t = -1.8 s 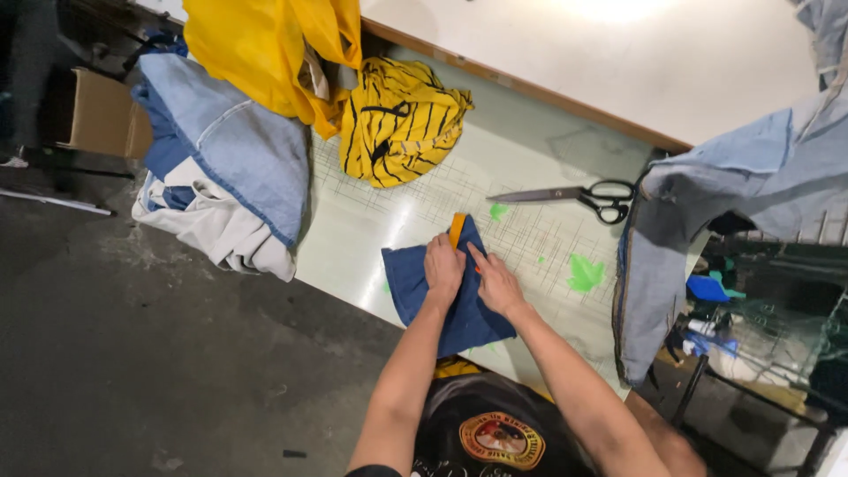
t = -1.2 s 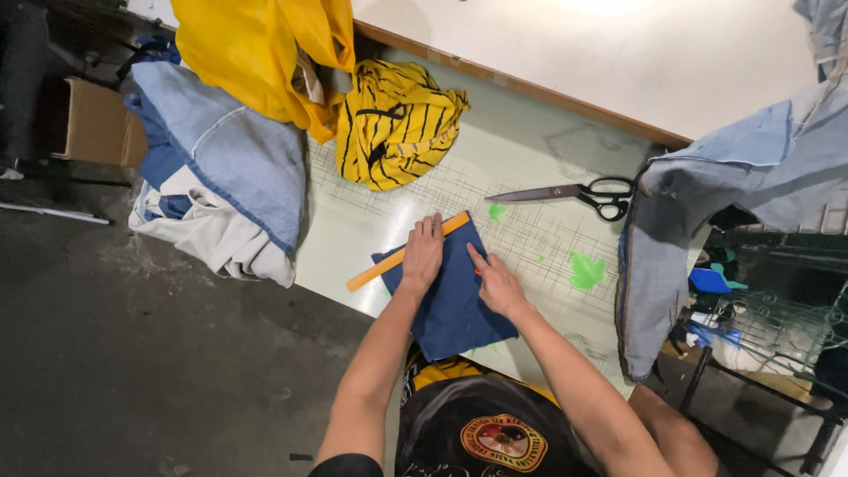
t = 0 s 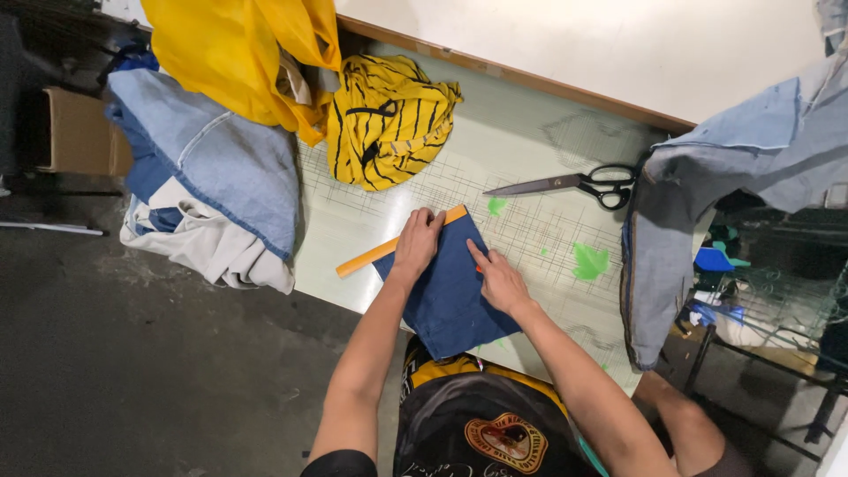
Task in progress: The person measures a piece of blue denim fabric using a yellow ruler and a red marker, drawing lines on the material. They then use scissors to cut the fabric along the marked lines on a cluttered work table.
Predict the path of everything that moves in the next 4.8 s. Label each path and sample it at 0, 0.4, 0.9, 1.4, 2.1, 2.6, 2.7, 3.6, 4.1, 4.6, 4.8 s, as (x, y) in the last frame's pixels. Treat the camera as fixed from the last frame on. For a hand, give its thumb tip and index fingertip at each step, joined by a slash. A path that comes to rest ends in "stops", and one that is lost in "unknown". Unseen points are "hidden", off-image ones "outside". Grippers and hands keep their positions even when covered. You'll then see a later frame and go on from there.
yellow ruler: (401, 242) (403, 240) (412, 255) (417, 260) (421, 256) stops
red square marking chalk: (478, 269) (477, 270) (488, 271) (497, 274) (494, 237) stops
left hand: (439, 226)/(444, 216) (442, 221)/(446, 215) (444, 230)/(444, 221) (451, 235)/(445, 222) (494, 280)/(451, 258) (440, 253)/(427, 239) (436, 250)/(427, 239) (439, 254)/(435, 243) (451, 261)/(450, 241) stops
right hand: (488, 274)/(467, 243) (486, 278)/(465, 243) (498, 275)/(476, 242) (505, 271)/(479, 244) (493, 238)/(470, 219) stops

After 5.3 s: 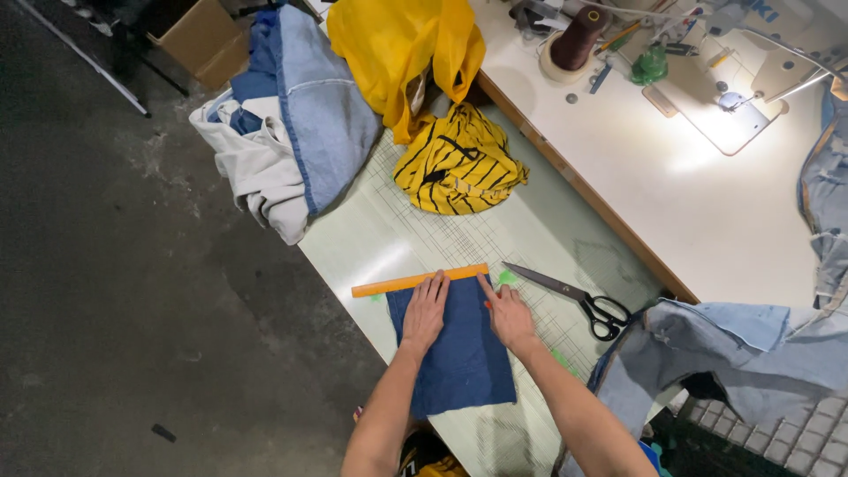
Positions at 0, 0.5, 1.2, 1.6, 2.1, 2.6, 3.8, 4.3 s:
red square marking chalk: (488, 305) (477, 294) (462, 279) (457, 279) (464, 286) (459, 281) hidden (494, 460)
left hand: (437, 301)/(450, 278) (439, 299)/(448, 277) (441, 300)/(449, 274) (441, 298)/(449, 273) (438, 297)/(447, 272) (436, 298)/(447, 272) (437, 302)/(447, 277) (444, 276)/(451, 271)
right hand: (486, 305)/(478, 275) (473, 293)/(476, 268) (458, 283)/(467, 280) (455, 283)/(462, 282) (460, 294)/(466, 286) (456, 290)/(461, 289) (463, 310)/(477, 307) (491, 467)/(501, 470)

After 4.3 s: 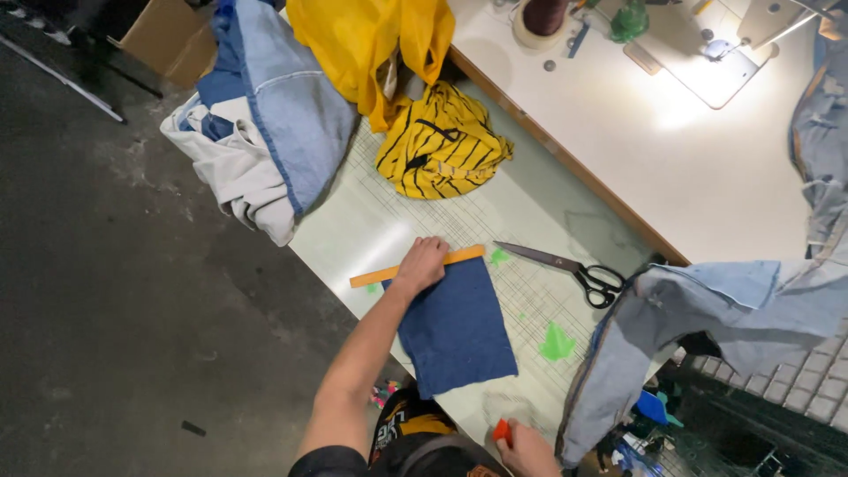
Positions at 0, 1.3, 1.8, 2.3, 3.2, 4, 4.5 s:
yellow ruler: (419, 266) (481, 312) (485, 308) (486, 309) (486, 309) (442, 308) (439, 314)
red square marking chalk: (502, 431) (504, 352) (512, 312) (487, 282) (570, 386) (583, 392) (570, 392)
left hand: (437, 259)/(443, 254) (476, 283)/(459, 247) (483, 293)/(459, 246) (482, 295)/(460, 245) (488, 301)/(470, 298) (438, 319)/(459, 290) (450, 314)/(451, 301)
right hand: (499, 438)/(510, 439) (491, 342)/(503, 366) (505, 319)/(508, 310) (490, 283)/(490, 283) (571, 387)/(569, 395) (582, 396)/(583, 398) (569, 397)/(574, 402)

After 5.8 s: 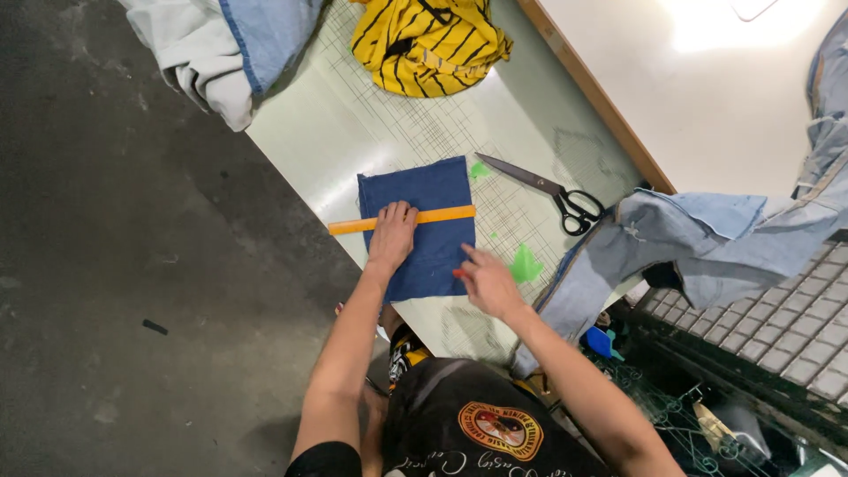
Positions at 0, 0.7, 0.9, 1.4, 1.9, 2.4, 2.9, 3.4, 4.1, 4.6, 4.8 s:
yellow ruler: (401, 220) (400, 220) (400, 219) (401, 219) (400, 218) (401, 216) (400, 219) (396, 209) (429, 229) stops
red square marking chalk: (460, 273) (466, 246) (467, 247) (465, 248) (436, 202) (436, 202) (516, 233) (493, 334) (442, 275) (441, 292) (442, 291)
left hand: (416, 222)/(415, 214) (413, 223)/(414, 215) (413, 224)/(414, 215) (437, 245)/(450, 216) (444, 243)/(450, 223) (443, 239)/(450, 222) (441, 222)/(446, 218) (396, 162)/(394, 155) (425, 186)/(418, 169) (432, 227)/(421, 169) (433, 226)/(421, 168)
right hand: (462, 282)/(463, 275) (472, 254)/(473, 247) (472, 255)/(473, 246) (472, 255)/(471, 243) (439, 205)/(443, 204) (446, 215)/(437, 201) (523, 238)/(518, 238) (492, 336)/(489, 331) (438, 274)/(440, 274) (442, 297)/(443, 300) (442, 296)/(442, 298)

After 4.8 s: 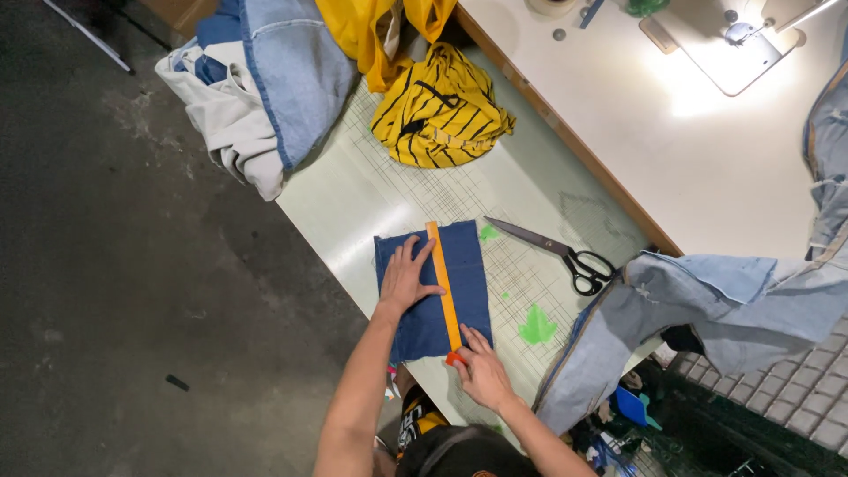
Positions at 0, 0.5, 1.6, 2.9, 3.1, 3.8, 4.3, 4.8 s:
red square marking chalk: (454, 358) (456, 356) (457, 360) (454, 363) (454, 359) (444, 233) (444, 231) (451, 284)
right hand: (454, 362)/(455, 365) (459, 361)/(460, 366) (457, 362)/(459, 367) (455, 369)/(457, 364) (453, 361)/(455, 364) (443, 233)/(450, 245) (442, 235)/(450, 241) (452, 294)/(459, 308)

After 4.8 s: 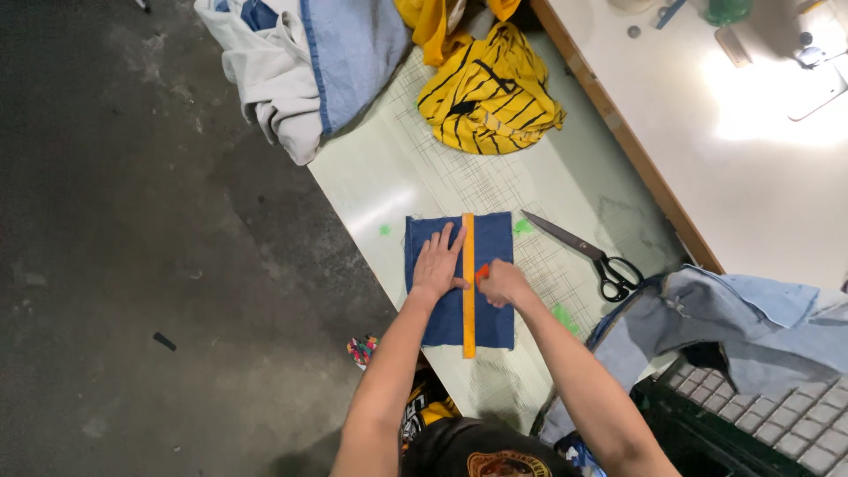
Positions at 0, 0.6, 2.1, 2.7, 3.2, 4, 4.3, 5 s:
yellow ruler: (469, 285) (453, 273) (409, 170) stops
red square marking chalk: (482, 274) (565, 302) stops
black-handled scissors: (592, 252) (592, 252) (533, 401) (503, 372) (497, 357) (494, 355) stops
left hand: (467, 290)/(464, 228) (464, 259)/(448, 260) (467, 325)/(471, 339) (460, 309)/(461, 317) stops
right hand: (481, 285)/(487, 300) (575, 324)/(587, 314) (541, 443)/(533, 439) (507, 415)/(514, 426) (499, 390)/(505, 400) (493, 385)/(503, 397) (493, 383)/(506, 402) (487, 375)/(500, 393)

